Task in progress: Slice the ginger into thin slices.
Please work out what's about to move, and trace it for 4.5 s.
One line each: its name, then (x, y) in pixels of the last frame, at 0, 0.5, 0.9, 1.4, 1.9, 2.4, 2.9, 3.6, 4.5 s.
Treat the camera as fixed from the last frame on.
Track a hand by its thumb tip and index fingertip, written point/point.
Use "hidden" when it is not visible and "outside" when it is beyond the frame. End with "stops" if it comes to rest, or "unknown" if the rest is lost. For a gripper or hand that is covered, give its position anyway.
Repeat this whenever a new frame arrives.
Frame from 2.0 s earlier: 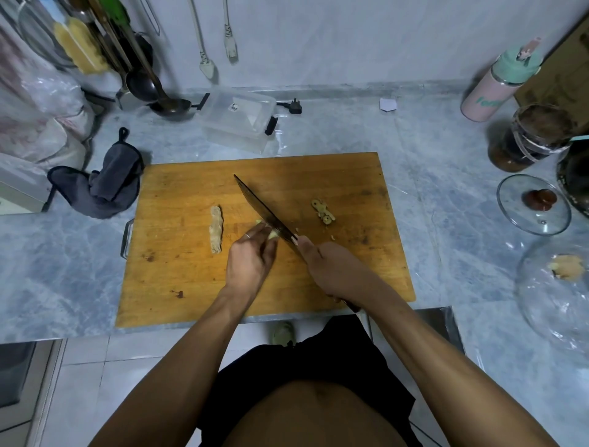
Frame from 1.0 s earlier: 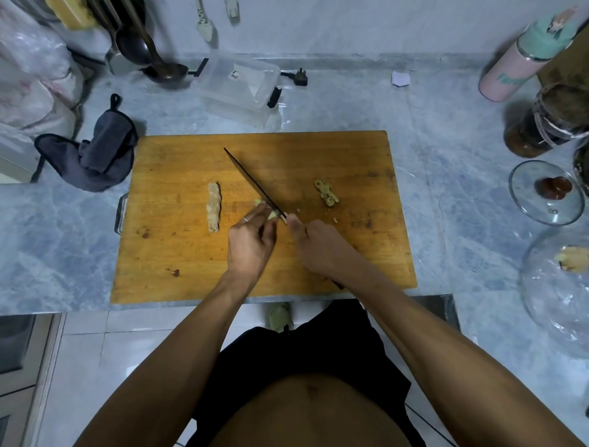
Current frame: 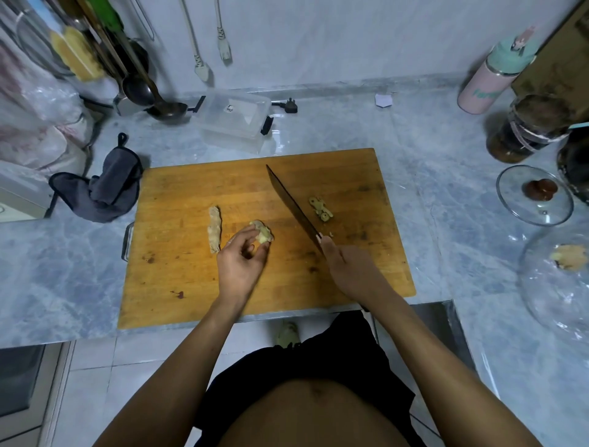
cleaver with dark patterned blade: (300, 215) (272, 219) (287, 223) (310, 216) (296, 216) (270, 223) (262, 221) (251, 218) (248, 216)
left hand: (265, 244)/(259, 232) (265, 244)/(260, 224) (254, 236)/(267, 231) (268, 221)/(278, 218) (260, 236)/(249, 221) (240, 235)/(246, 225) (251, 239)/(248, 226) stops
right hand: (323, 236)/(333, 274) (299, 237)/(311, 276) (313, 238)/(319, 278) (336, 235)/(341, 272) (324, 235)/(331, 273) (298, 241)/(311, 279) (290, 238)/(299, 277) (278, 236)/(297, 273) (272, 231)/(289, 268)

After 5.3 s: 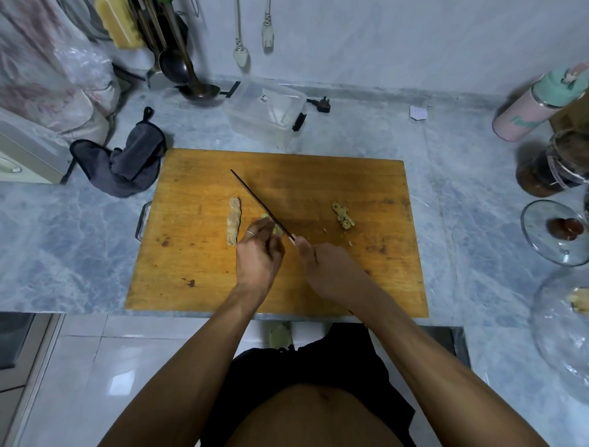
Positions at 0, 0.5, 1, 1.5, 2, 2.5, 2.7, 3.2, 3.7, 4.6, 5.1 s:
cleaver with dark patterned blade: (270, 214) (269, 211) (278, 217) (337, 242) (344, 255) (396, 217) (394, 209) (318, 233) (347, 222) (274, 221) (220, 222)
short ginger chunk: (273, 226) (274, 227) (273, 230) (271, 231) (268, 232) (266, 233) (266, 233) (271, 234) (274, 231) (262, 235) (224, 240)
long narrow ginger piece: (234, 220) (234, 220) (234, 220) (234, 220) (234, 220) (234, 220) (234, 220) (234, 220) (234, 220) (221, 224) (205, 237)
left hand: (270, 237)/(271, 226) (272, 238)/(273, 225) (273, 240)/(271, 224) (282, 219)/(285, 206) (347, 214)/(348, 215) (325, 220)/(327, 217) (322, 217)/(327, 214) (275, 240)/(265, 224) (272, 239)/(270, 224) (226, 234)/(220, 228) (208, 247)/(202, 240)
right hand: (298, 235)/(310, 276) (291, 229)/(302, 269) (303, 237)/(304, 272) (347, 268)/(368, 277) (362, 291)/(384, 290) (402, 250)/(423, 284) (408, 245)/(410, 283) (341, 242)/(331, 280) (370, 238)/(361, 275) (293, 244)/(301, 278) (242, 237)/(251, 272)

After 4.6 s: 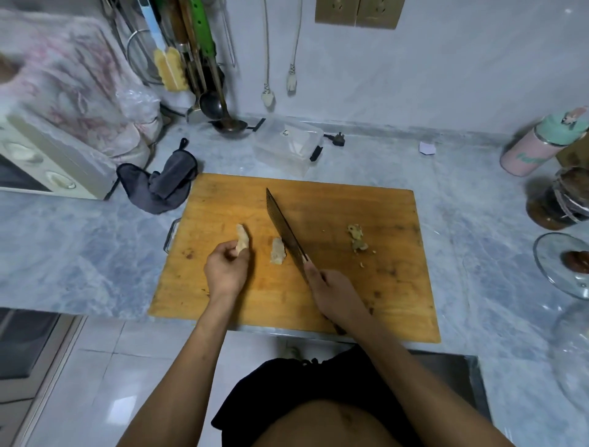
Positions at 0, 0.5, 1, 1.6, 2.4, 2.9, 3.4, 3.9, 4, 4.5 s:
cleaver with dark patterned blade: (290, 238) (242, 236) (312, 231) (311, 240) (308, 239) (300, 238) (298, 237) (303, 239) (298, 235) (297, 235)
short ginger chunk: (278, 251) (242, 255) stops
long narrow ginger piece: (241, 241) (226, 251) (283, 237) (293, 245) stops
left hand: (245, 249)/(240, 245) (228, 261)/(223, 254) (287, 243)/(277, 235) (296, 249)/(289, 242) (295, 254)/(291, 240) (294, 255)/(290, 247) (291, 258)/(290, 249) (296, 253)/(290, 247) stops
right hand: (307, 260)/(313, 293) (260, 251)/(267, 284) (329, 252)/(334, 286) (336, 259)/(339, 291) (330, 259)/(336, 293) (326, 263)/(328, 289) (323, 260)/(320, 284) (326, 263)/(326, 292) (321, 258)/(318, 283) (318, 256)/(314, 284)

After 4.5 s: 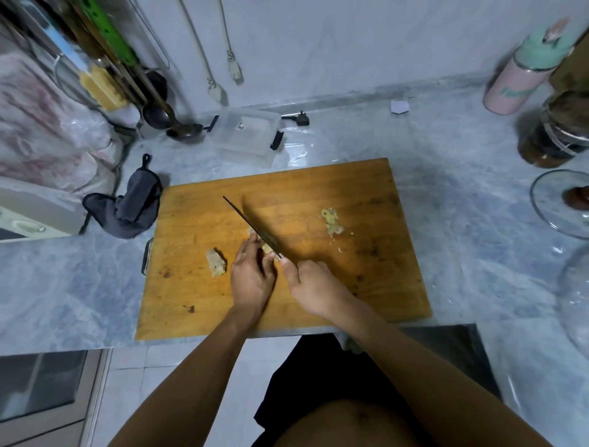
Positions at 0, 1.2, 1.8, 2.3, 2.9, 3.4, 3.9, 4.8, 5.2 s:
cleaver with dark patterned blade: (260, 234) (270, 241) (261, 237) (263, 237) (314, 233) (299, 238) (278, 240) stops
left hand: (267, 254)/(264, 249) (269, 252)/(262, 240) (269, 252)/(263, 242) (268, 254)/(264, 245) (255, 254)/(269, 234) (282, 245)/(271, 253) (270, 258)/(266, 241) (272, 253)/(266, 240) (270, 253)/(263, 241)
right hand: (283, 253)/(290, 280) (295, 260)/(313, 298) (286, 256)/(299, 295) (287, 255)/(296, 291) (333, 247)/(343, 289) (320, 254)/(326, 295) (302, 256)/(313, 295) (307, 257)/(318, 295) (304, 252)/(315, 293)

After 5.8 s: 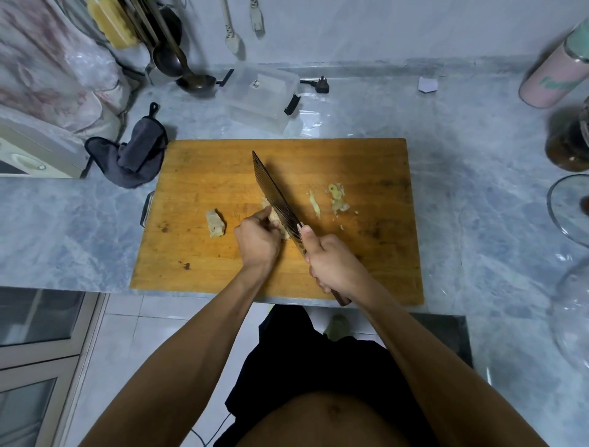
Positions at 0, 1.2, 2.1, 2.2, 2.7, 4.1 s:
cleaver with dark patterned blade: (281, 205) (298, 215) (280, 208) (279, 207) (278, 207) (287, 214)
left hand: (270, 226)/(266, 208) (274, 223)/(269, 209) (274, 222)/(273, 218) (275, 221)/(273, 214) (272, 222)/(268, 209) (267, 224)/(263, 213)
right hand: (303, 224)/(310, 264) (316, 234)/(315, 278) (299, 233)/(305, 280) (298, 230)/(304, 276) (294, 232)/(294, 276) (307, 237)/(307, 278)

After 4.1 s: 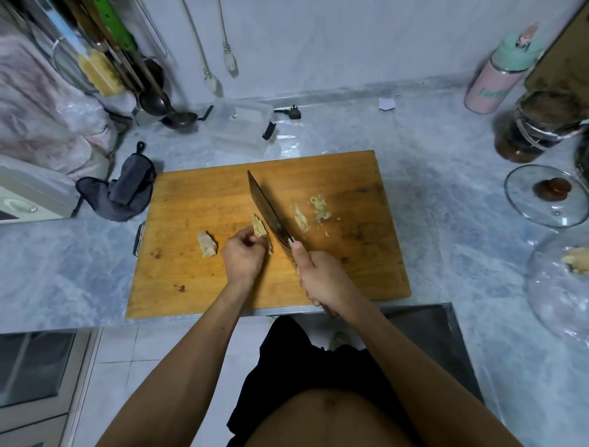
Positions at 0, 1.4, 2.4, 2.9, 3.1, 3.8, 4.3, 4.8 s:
cleaver with dark patterned blade: (273, 220) (289, 219) (268, 216) (266, 209) (284, 213) (303, 218) (283, 229) (278, 224)
long narrow ginger piece: (260, 230) (263, 231) (262, 228) (265, 231) (263, 232) (256, 237) (262, 250) (271, 233)
left hand: (256, 236)/(252, 227) (255, 243)/(256, 227) (260, 245)/(265, 227) (257, 238)/(262, 227) (257, 238)/(262, 226) (264, 235)/(249, 228) (254, 253)/(261, 241) (266, 243)/(268, 232)
right hand: (294, 239)/(298, 278) (312, 239)/(321, 274) (288, 234)/(301, 274) (286, 227)/(293, 268) (300, 230)/(305, 272) (318, 235)/(324, 273) (303, 247)/(314, 281) (302, 241)/(316, 283)

